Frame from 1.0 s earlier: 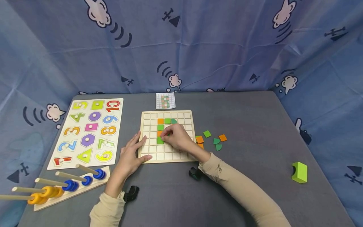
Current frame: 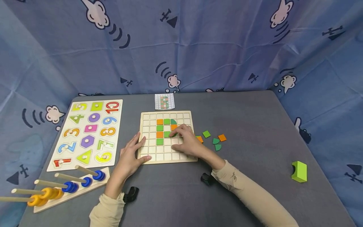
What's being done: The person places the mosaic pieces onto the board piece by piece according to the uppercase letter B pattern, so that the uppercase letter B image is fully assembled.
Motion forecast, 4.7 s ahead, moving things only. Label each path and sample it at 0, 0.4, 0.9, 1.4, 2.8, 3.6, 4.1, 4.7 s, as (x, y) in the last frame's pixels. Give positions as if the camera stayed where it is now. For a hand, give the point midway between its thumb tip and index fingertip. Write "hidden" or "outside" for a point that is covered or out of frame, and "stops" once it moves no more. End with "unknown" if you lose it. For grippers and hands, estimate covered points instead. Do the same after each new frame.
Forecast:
orange square tile: (200, 139) (200, 139) (200, 139) (200, 142) (167, 140) stops
light green square tile: (206, 134) (206, 134) (206, 134) (206, 141) stops
right hand: (177, 142) (199, 140) (205, 142) (206, 142) (174, 140) (193, 137) (205, 143) (219, 145)

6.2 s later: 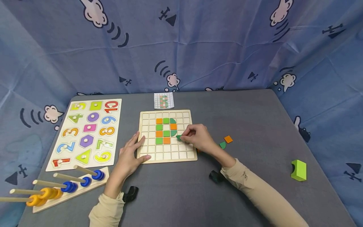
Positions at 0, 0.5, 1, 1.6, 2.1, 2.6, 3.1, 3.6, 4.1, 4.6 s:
orange square tile: (228, 139) (228, 139) (228, 139) (228, 139) (226, 137) (199, 135) (176, 144) (161, 146) stops
right hand: (187, 138) (180, 140) (188, 139) (223, 141) (227, 140) (202, 137) (180, 143) (166, 145) (165, 147) (183, 143)

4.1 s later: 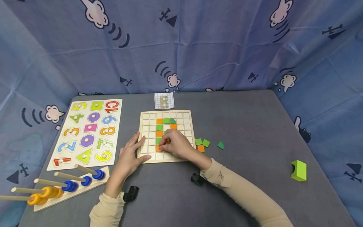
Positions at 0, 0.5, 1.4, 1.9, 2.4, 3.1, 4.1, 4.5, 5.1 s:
light green square tile: (206, 143) (206, 143) (206, 143) (206, 143) (206, 143) (206, 143) (206, 143) (205, 146) (176, 150)
light green square tile: (199, 142) (198, 142) (198, 142) (193, 141) (175, 145) stops
right hand: (166, 147) (183, 143) (205, 142) (199, 140) (182, 143) (189, 143) (215, 144) (212, 146) (185, 148)

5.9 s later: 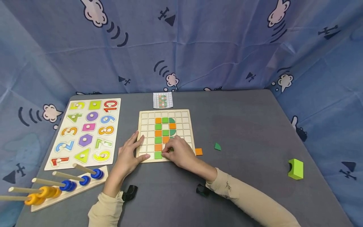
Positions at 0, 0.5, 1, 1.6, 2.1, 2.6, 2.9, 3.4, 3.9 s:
orange square tile: (199, 151) (199, 151) (190, 147) (166, 154) stops
dark green quarter-circle tile: (217, 147) (217, 147) (217, 147) (217, 147) (217, 147) (217, 147) (217, 146) (217, 146) (198, 144)
right hand: (169, 154) (198, 151) (195, 149) (172, 155) (172, 154) (181, 149) (203, 143) (220, 146) (205, 143)

